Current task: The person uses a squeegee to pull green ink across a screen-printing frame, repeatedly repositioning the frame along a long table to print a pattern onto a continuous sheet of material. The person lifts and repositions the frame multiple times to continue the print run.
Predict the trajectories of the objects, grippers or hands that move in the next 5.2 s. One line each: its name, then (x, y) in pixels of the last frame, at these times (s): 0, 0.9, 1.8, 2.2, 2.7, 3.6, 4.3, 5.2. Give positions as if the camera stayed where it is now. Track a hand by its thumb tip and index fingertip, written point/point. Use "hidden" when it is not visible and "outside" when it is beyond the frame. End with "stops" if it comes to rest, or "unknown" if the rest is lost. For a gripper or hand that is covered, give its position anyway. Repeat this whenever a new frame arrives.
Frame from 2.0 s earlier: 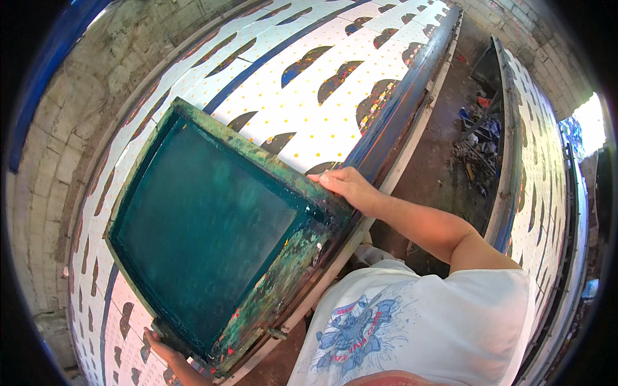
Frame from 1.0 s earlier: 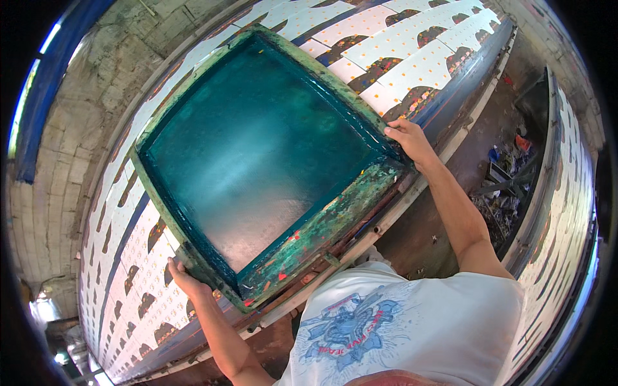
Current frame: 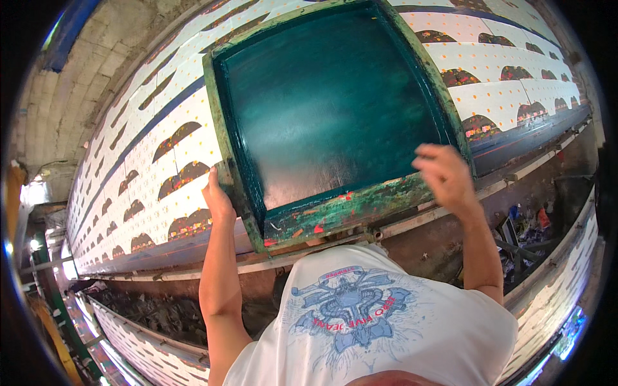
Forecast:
green screen-printing frame: (330, 116) (318, 127) (321, 122) (322, 117) (323, 120) (327, 124) (332, 110) (320, 115)
paint-stained squeegee: (350, 209) (355, 204) (318, 75) (299, 35) (299, 31) (344, 136) (369, 195) (386, 196)
left hand: (212, 167)/(228, 168) (221, 156)/(232, 156) (216, 168)/(230, 169) (220, 177)/(223, 171) (222, 181)/(222, 175) (224, 163)/(224, 155) (220, 157)/(218, 151) (218, 156)/(201, 160)
right hand: (427, 175)/(423, 160) (374, 200)/(358, 193) (322, 78)/(305, 72) (301, 39)/(288, 36) (302, 32)/(291, 30) (351, 143)/(338, 133) (354, 220)/(353, 195) (505, 204)/(508, 196)

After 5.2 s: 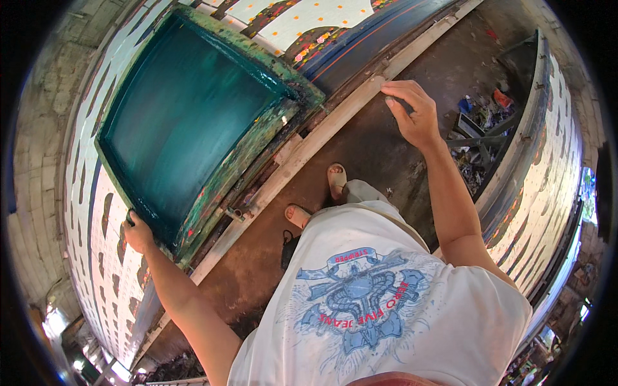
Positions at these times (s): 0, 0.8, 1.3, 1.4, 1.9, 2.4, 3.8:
green screen-printing frame: (193, 127) (181, 134) (201, 121) (192, 120) (185, 118) (199, 86) outside
paint-stained squeegee: (237, 169) (237, 169) (237, 169) (237, 169) (237, 176) (254, 134) outside
left hand: (132, 209)/(127, 218) (129, 215)/(126, 221) (135, 212)/(133, 221) (136, 210)/(138, 219) (130, 214)/(144, 213) (118, 206)/(136, 198) outside/(284, 5)
right hand: (389, 99)/(385, 89) (404, 92)/(400, 82) (313, 70)/(310, 70) (307, 68)/(306, 71) (301, 72)/(304, 74) (322, 10)/(324, 27) outside

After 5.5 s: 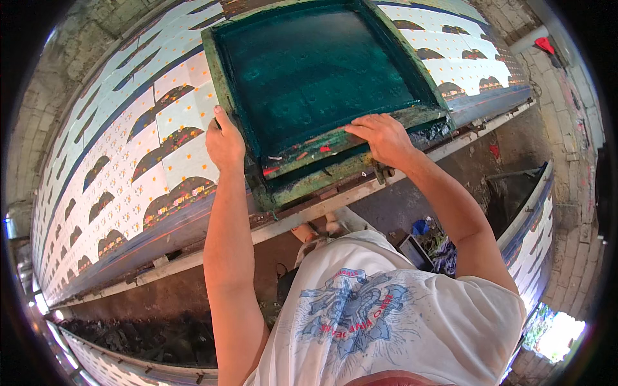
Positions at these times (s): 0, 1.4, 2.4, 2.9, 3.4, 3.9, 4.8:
green screen-printing frame: (317, 92) (314, 79) (330, 88) (321, 83) (349, 76) (344, 74) (389, 56)
paint-stained squeegee: (355, 137) (288, 12) (355, 127) (369, 144) (386, 142) (382, 145) (423, 118)
left hand: (217, 106)/(226, 124) (249, 117)/(212, 113) (221, 105)/(221, 113) (221, 116)/(202, 115) (209, 124)/(188, 131) (210, 128)/(202, 146) (219, 86)/(224, 104)
right hand: (369, 136)/(350, 127) (295, 12)/(286, 10) (361, 132)/(348, 122) (371, 164)/(361, 144) (435, 96)/(428, 80) (442, 89)/(431, 83) (485, 62)/(467, 50)

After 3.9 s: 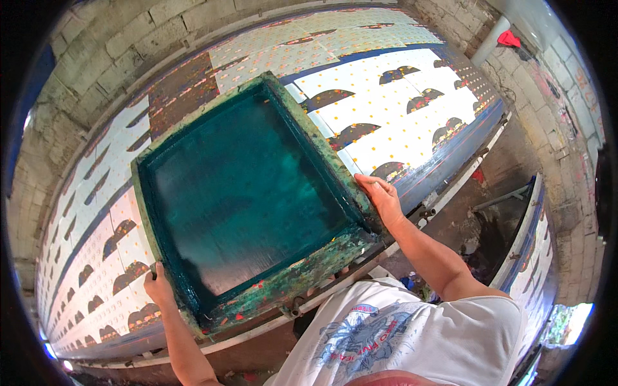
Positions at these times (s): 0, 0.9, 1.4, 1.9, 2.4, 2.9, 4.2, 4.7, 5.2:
green screen-printing frame: (251, 201) (288, 174) (395, 111) (427, 94) (429, 93) (432, 92) (429, 104) (427, 102) (421, 103)
paint-stained squeegee: (295, 277) (331, 248) (432, 171) (459, 150) (456, 150) (455, 149) (457, 144) (425, 101) (382, 55)
left hand: (156, 264)/(156, 275) (145, 241)/(159, 246) (231, 169)/(237, 176) (351, 128)/(346, 132) (374, 127)/(369, 133) (385, 120)/(381, 130) (388, 115)/(366, 120) (387, 119)/(366, 124) (387, 126)/(369, 131)
right hand: (370, 182)/(357, 176) (419, 134)/(394, 121) (463, 100)/(449, 94) (481, 93)/(469, 89) (483, 94)/(471, 90) (479, 96)/(471, 90) (469, 143)/(460, 138) (436, 101)/(426, 96) (389, 56)/(379, 52)

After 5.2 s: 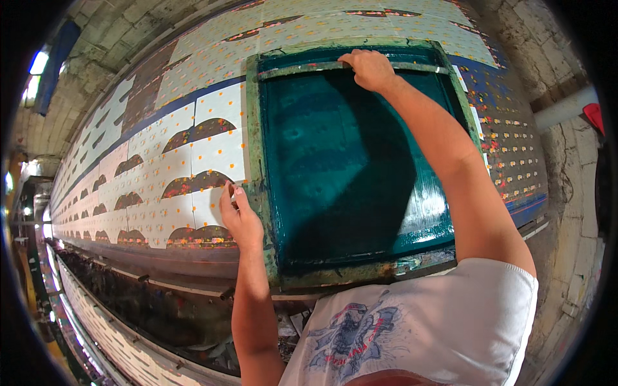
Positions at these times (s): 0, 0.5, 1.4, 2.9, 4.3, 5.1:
green screen-printing frame: (359, 159) (357, 158) (360, 173) (394, 153) (524, 206) (547, 158)
paint-stained squeegee: (355, 66) (350, 54) (376, 174) (391, 243) (491, 268) (529, 237)
left hand: (236, 189)/(231, 183) (233, 194)/(228, 188) (239, 174)/(240, 173) (228, 172)/(234, 196) (352, 253)/(324, 227) (431, 258)/(417, 249)
right hand: (357, 70)/(343, 62) (360, 56)/(346, 47) (389, 187)/(376, 174) (484, 205)/(479, 193) (567, 236)/(563, 217) (577, 182)/(567, 162)

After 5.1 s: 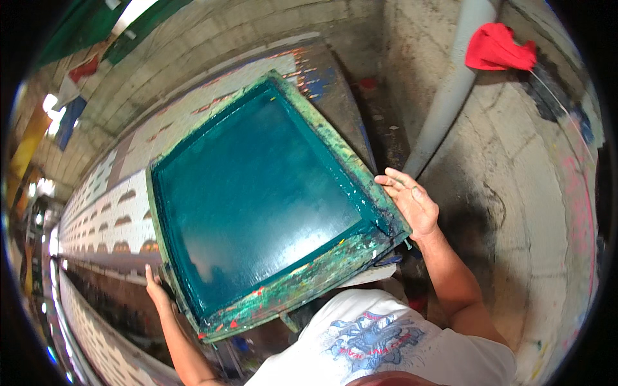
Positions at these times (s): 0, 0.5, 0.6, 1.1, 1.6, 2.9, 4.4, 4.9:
green screen-printing frame: (266, 201) (231, 218) (228, 233) (233, 256) (254, 232) (250, 109) (282, 71) (293, 76)
paint-stained squeegee: (301, 283) (295, 280) (299, 287) (307, 273) (328, 227) (311, 106) (331, 72) (335, 75)
left hand: (136, 264)/(159, 269) (145, 325)/(169, 322) (159, 346)/(179, 339) outside/(232, 385) outside (226, 245)/(223, 273) (262, 161)/(265, 181) (322, 136)/(322, 146)
right hand: (410, 192)/(378, 172) (363, 155)/(331, 151) (349, 160)/(318, 157) (287, 149)/(265, 160) (284, 120)/(264, 136) (285, 51)/(270, 63) (318, 28)/(305, 35) (310, 43)/(299, 51)

